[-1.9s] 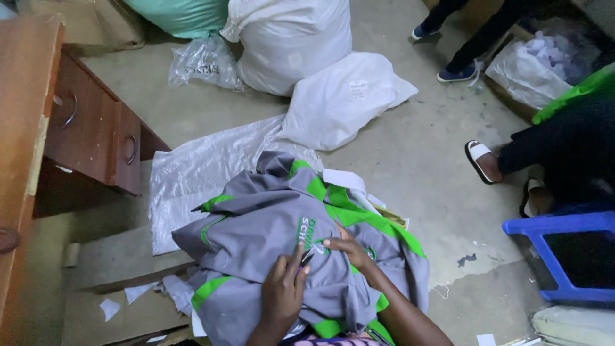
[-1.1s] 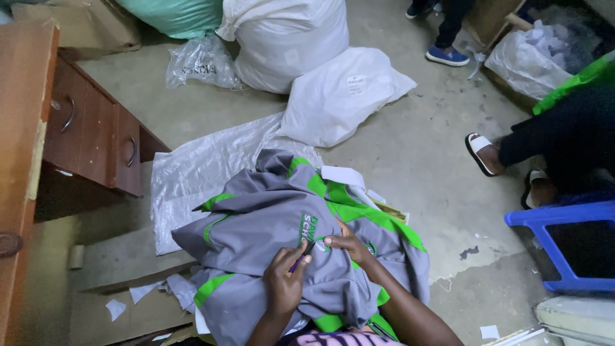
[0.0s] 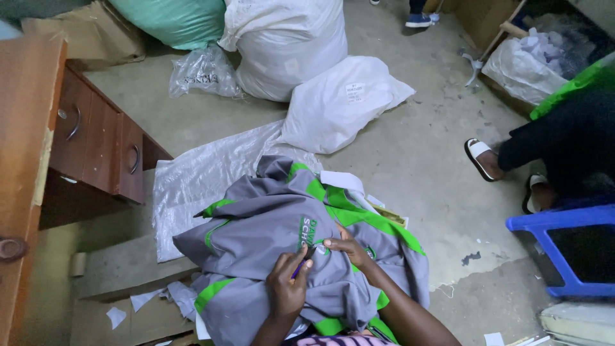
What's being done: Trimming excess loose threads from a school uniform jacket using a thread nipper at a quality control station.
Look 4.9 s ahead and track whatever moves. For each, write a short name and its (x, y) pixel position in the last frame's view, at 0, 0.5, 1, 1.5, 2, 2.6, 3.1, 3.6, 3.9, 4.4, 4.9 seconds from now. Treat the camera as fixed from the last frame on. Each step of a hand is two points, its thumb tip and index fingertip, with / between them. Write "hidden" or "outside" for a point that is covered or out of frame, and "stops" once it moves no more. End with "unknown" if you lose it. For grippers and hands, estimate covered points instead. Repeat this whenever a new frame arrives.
purple thread nipper: (301, 265) (306, 269) (300, 246) (303, 242) (301, 246) (305, 246) (277, 249) (286, 303) (272, 253) (285, 269) (279, 258)
left hand: (309, 262)/(306, 246) (311, 268)/(311, 250) (302, 258)/(313, 242) (309, 255)/(318, 241) (307, 253)/(315, 246) (313, 254)/(320, 243) (287, 248)/(285, 234) (307, 319)/(326, 317) (272, 255)/(270, 238) (300, 265)/(288, 242) (293, 263)/(291, 245)
right hand: (325, 241)/(325, 216) (326, 240)/(323, 216) (329, 239)/(329, 218) (328, 239)/(323, 217) (326, 240)/(318, 217) (326, 240)/(318, 219) (324, 248)/(314, 227) (336, 245)/(338, 246) stops

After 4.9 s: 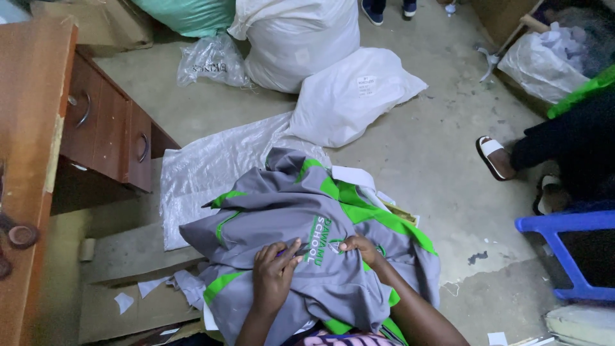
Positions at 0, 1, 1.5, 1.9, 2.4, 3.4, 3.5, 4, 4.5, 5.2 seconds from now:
purple thread nipper: (287, 253) (306, 264) (301, 253) (256, 223) (312, 235) (303, 244) (301, 243) (301, 237) (294, 242) (290, 295)
left hand: (301, 258)/(300, 240) (315, 260)/(310, 245) (321, 260)/(314, 246) (257, 213)/(243, 194) (313, 242)/(309, 220) (309, 250)/(310, 233) (309, 249)/(310, 233) (306, 244)/(311, 232) (317, 253)/(310, 228) (307, 303)/(323, 300)
right hand: (344, 242)/(343, 241) (338, 239)/(335, 237) (339, 241)/(335, 237) (339, 241)/(334, 237) (342, 241)/(335, 237) (341, 247)/(336, 239) (341, 247)/(336, 238) (341, 243)/(336, 234) (341, 240)/(337, 230) (349, 237)/(342, 231)

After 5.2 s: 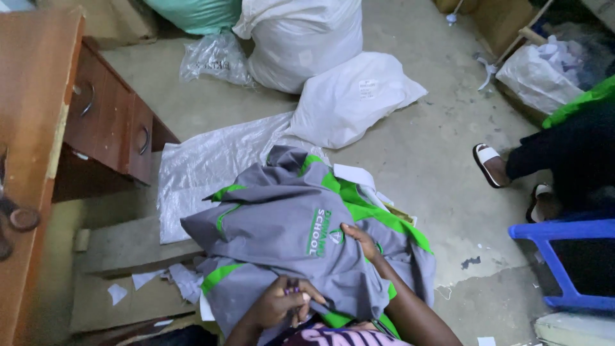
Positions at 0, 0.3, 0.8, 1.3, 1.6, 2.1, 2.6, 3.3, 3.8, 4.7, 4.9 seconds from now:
grey and green school jacket: (293, 230) (290, 233) (292, 231) (290, 229) (285, 234) (277, 240) (269, 248) (271, 247) (271, 250) stops
purple thread nipper: (292, 289) (294, 283) (99, 269) outside outside outside stops
purple lighter: hidden outside outside outside outside (276, 260) (274, 265) (280, 271) (274, 269) hidden hidden
left hand: (308, 299)/(324, 297) (309, 277)/(328, 260) (146, 252)/(126, 238) outside outside (277, 264)/(279, 256) (267, 252)/(277, 277) (280, 274)/(284, 268) (268, 253)/(278, 274) (268, 243)/(279, 266) (272, 241)/(273, 265)
right hand: (349, 239)/(343, 233) (353, 244)/(346, 242) (345, 240)/(340, 232) (343, 235)/(338, 228) (332, 236)/(328, 223) (324, 252)/(317, 232) (316, 257)/(310, 242) (323, 252)/(317, 236) (318, 259)/(315, 240) (316, 261)/(310, 247) (313, 263)/(306, 247)

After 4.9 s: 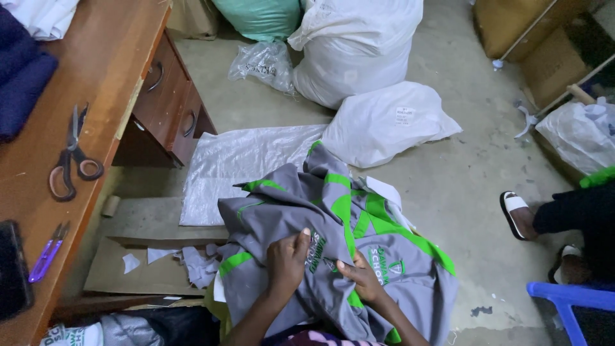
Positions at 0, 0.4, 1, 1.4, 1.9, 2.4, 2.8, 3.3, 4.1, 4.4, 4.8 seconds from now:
purple lighter: hidden hidden (269, 236) (301, 255) hidden hidden hidden hidden hidden hidden (279, 235)
left hand: (306, 231)/(302, 255) (304, 228)/(301, 251) (268, 225)/(281, 239) (297, 245)/(302, 264) (299, 250)/(296, 265) (303, 257)/(297, 269) (314, 260)/(308, 273) (324, 249)/(321, 263) (318, 249)/(312, 264) (324, 252)/(315, 265) (276, 244)/(281, 232)
right hand: (337, 262)/(331, 247) (338, 261)/(333, 244) (336, 261)/(335, 236) (337, 257)/(338, 233) (339, 256)/(341, 228) (341, 253)/(347, 227) (341, 256)/(343, 236) (342, 254)/(340, 243) (344, 250)/(341, 240) (342, 261)/(344, 244) (333, 261)/(326, 247)

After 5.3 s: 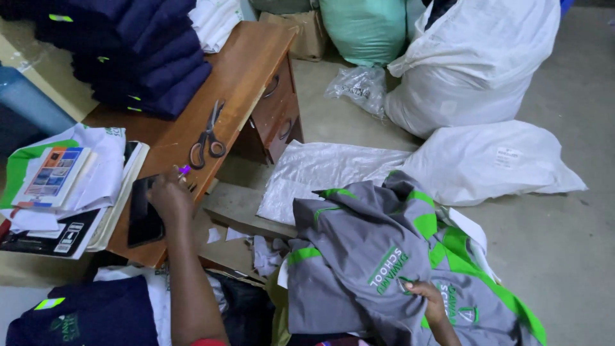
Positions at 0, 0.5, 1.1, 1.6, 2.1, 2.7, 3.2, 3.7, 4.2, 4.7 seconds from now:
purple thread nipper: (190, 188) (202, 195) (379, 252) (377, 249) (383, 244) (383, 243) (383, 241) (375, 246) (372, 256) (370, 256)
left hand: (182, 181)/(177, 170) (199, 204)/(193, 201) (375, 262)/(382, 244) (371, 265)/(382, 250) (377, 258)/(385, 244) (377, 254)/(389, 246) (374, 251)/(388, 246) (372, 260)/(380, 248) (363, 270)/(376, 257) (368, 265)/(377, 258)

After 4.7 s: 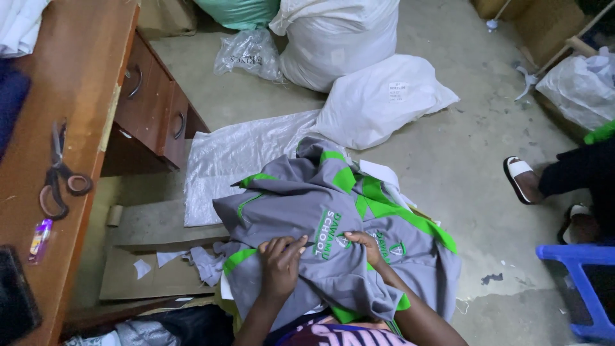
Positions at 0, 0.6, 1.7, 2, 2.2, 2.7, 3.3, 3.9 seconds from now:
grey and green school jacket: (306, 227) (305, 239) (307, 238) (308, 235) (308, 235) (317, 243) (306, 235) (300, 238)
purple thread nipper: (296, 246) (45, 265) (47, 282) stops
left hand: (301, 249)/(307, 239) (66, 267)/(56, 258) (326, 284)/(336, 260) (311, 232)/(303, 218) (303, 241)/(307, 236) (329, 247)/(327, 251) (344, 271)/(347, 264) (299, 261)/(294, 249)
right hand: (357, 251)/(358, 240) (351, 249)/(349, 229) (338, 230)/(323, 216) (345, 237)/(348, 219) (345, 266)/(337, 251) (353, 274)/(332, 269) (379, 184)/(372, 183) (350, 231)/(371, 209)

